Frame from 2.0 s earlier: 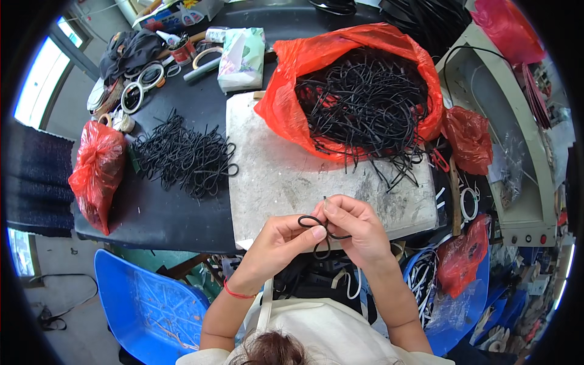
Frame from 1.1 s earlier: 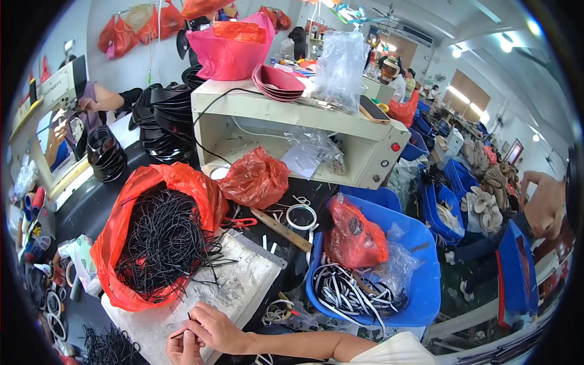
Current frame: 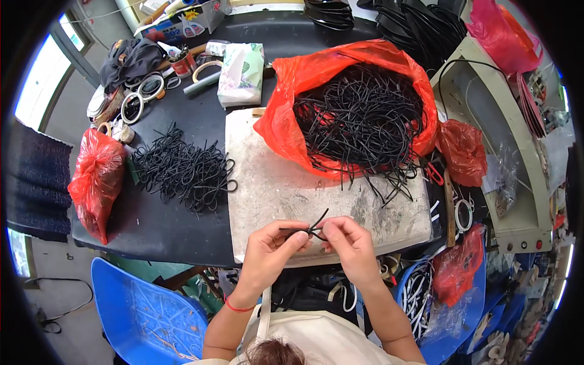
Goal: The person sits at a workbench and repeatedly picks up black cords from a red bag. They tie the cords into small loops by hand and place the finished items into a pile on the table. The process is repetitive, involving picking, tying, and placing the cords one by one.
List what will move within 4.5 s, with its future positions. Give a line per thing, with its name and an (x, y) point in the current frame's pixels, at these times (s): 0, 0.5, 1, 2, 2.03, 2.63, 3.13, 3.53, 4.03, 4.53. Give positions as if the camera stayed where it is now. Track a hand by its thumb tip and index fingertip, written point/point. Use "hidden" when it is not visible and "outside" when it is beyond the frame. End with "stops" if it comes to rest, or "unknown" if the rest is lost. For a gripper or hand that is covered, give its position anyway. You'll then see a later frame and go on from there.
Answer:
black cord: hidden hidden hidden (287, 241) (288, 241) (291, 208) (279, 211) (296, 217) (290, 213) (317, 217)
left hand: (304, 237)/(306, 225) (311, 245)/(316, 233) (228, 202)/(223, 195) (274, 252)/(281, 243) (269, 251)/(275, 243) (288, 216)/(298, 211) (276, 212)/(284, 213) (290, 225)/(297, 225) (281, 224)/(281, 228) (311, 230)/(303, 226)
right hand: (331, 226)/(321, 226) (327, 228)/(323, 229) (346, 191)/(347, 188) (303, 246)/(298, 229) (310, 245)/(305, 229) (316, 228)/(309, 213) (320, 233)/(316, 222) (316, 237)/(308, 226) (297, 242)/(306, 238) (317, 242)/(321, 240)

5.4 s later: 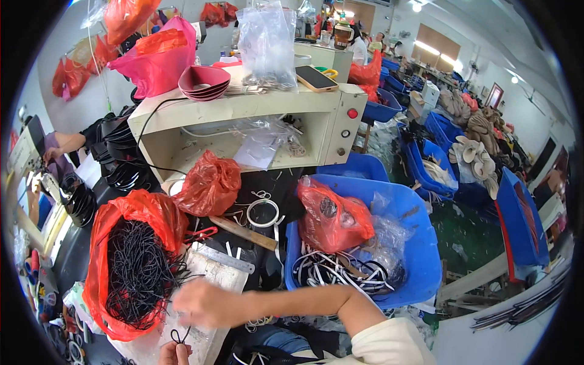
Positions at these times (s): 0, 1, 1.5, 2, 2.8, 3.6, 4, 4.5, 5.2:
black cord: (181, 339) (174, 350) (174, 349) (169, 344) hidden (199, 349) (201, 347) (193, 350) (196, 361)
left hand: (180, 345)/(185, 345) (175, 358)/(176, 351) (176, 357)/(175, 349) (171, 354)/(168, 347) (195, 361)/(174, 349) (202, 356)/(192, 344) (206, 350)/(211, 349) (197, 354)/(199, 346) outside/(202, 362)
right hand: (187, 315)/(183, 306) (188, 360)/(183, 357) (184, 360)/(187, 360) (176, 355)/(183, 349) (187, 354)/(193, 350) (188, 337)/(194, 338) (191, 331)/(198, 333) (180, 332)/(186, 335) (203, 358)/(199, 358)

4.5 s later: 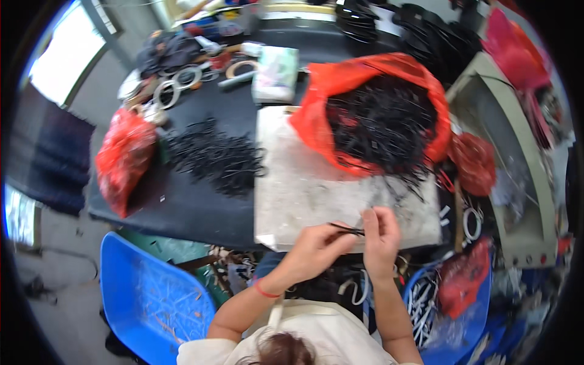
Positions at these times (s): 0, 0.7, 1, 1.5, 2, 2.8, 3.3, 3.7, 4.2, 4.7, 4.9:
black cord: (352, 231) (341, 240) (342, 242) (350, 238) (341, 215) (342, 218) (346, 233) (344, 223) (340, 222) stops
left hand: (353, 238)/(356, 234) (336, 244)/(339, 244) (338, 247)/(339, 247) (340, 248)/(344, 241) (342, 219)/(348, 211) (339, 219)/(343, 216) (346, 240)/(346, 240) (339, 231)/(338, 227) (337, 226)/(337, 229) (335, 229)/(338, 223) (334, 231)/(339, 222)
right hand: (372, 211)/(366, 216) (353, 248)/(348, 242) (348, 233)/(344, 238) (360, 215)/(360, 235) (368, 209)/(362, 213) (367, 208)/(354, 208) (352, 225)/(356, 235) (355, 218)/(356, 226) (357, 228)/(349, 225) stops

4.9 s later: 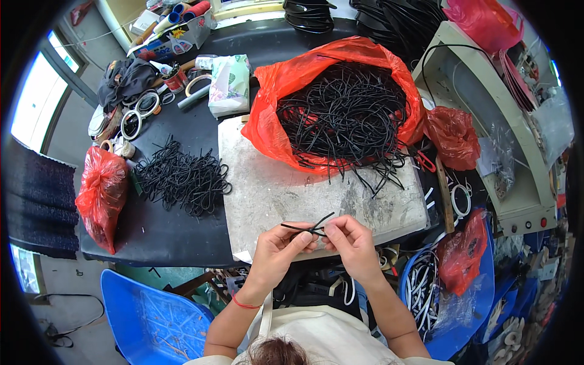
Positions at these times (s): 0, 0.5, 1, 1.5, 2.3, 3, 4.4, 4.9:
black cord: (311, 230) (313, 232) (311, 234) (313, 238) (321, 218) (315, 216) hidden hidden
black cord: hidden hidden hidden hidden hidden hidden (304, 225) (286, 214)
left hand: (307, 237)/(311, 226) (306, 237)/(309, 231) (303, 237)/(307, 231) (309, 243)/(313, 245) (270, 233)/(269, 220) (312, 225)/(313, 214) (282, 237)/(289, 233) (289, 221)/(297, 218)
right hand: (327, 229)/(325, 231) (321, 238)/(316, 232) (322, 237)/(316, 231) (318, 230)/(320, 239) (346, 214)/(347, 208) (349, 216)/(350, 211) (332, 216)/(328, 206) (307, 225)/(297, 213)

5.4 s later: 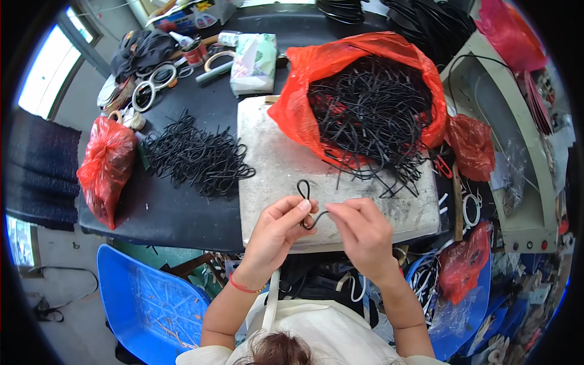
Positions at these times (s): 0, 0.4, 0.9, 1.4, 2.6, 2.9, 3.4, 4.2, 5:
black cord: (308, 206) (311, 205) (345, 217) (346, 246) (369, 239) (375, 237) (368, 243) (371, 215) (357, 220)
left hand: (304, 203)/(313, 204) (311, 216)/(311, 217) (337, 232)/(331, 221) (335, 255)/(334, 255) (370, 238)/(362, 234) (367, 245)/(369, 233) (360, 250)/(363, 241) (361, 220)/(369, 215) (347, 203)/(346, 193)
right hand: (338, 219)/(334, 206) (332, 231)/(340, 228) (346, 239)/(354, 239) (362, 248)/(363, 242) (473, 344)/(479, 344) (466, 352)/(474, 351) (469, 350)/(476, 348) (378, 237)/(381, 220) (361, 205)/(364, 202)

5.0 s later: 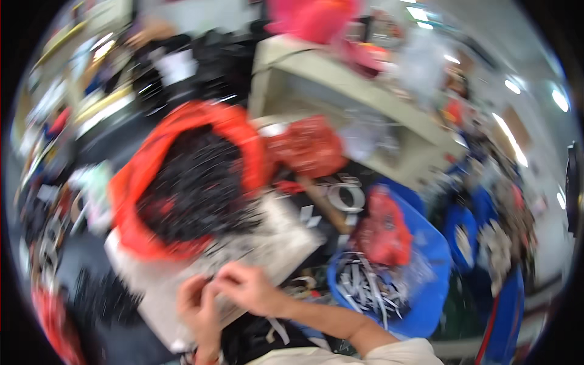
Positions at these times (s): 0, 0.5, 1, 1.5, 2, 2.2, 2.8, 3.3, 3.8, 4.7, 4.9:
black cord: (226, 294) (224, 298) (228, 299) (233, 300) (232, 295) (225, 290) (223, 293) (227, 297) (221, 289) (233, 291) (217, 285)
left hand: (212, 284)/(207, 277) (232, 301)/(221, 272) (227, 296)/(223, 289) (233, 307)/(233, 304) (233, 305)/(233, 298) (227, 301)/(228, 296) (218, 298)/(224, 297) (230, 304)/(228, 302) (222, 296)/(222, 295) (231, 301)/(232, 294) (218, 294)/(222, 290)
right hand: (220, 281)/(223, 277) (223, 277)/(225, 280) (229, 270)/(226, 267) (227, 290)/(234, 295) (227, 277)/(236, 284) (228, 286)/(231, 287) (236, 299)/(226, 292) (225, 287)/(241, 295) (227, 291)/(225, 289) (227, 275)/(239, 285) (227, 277)/(229, 279)

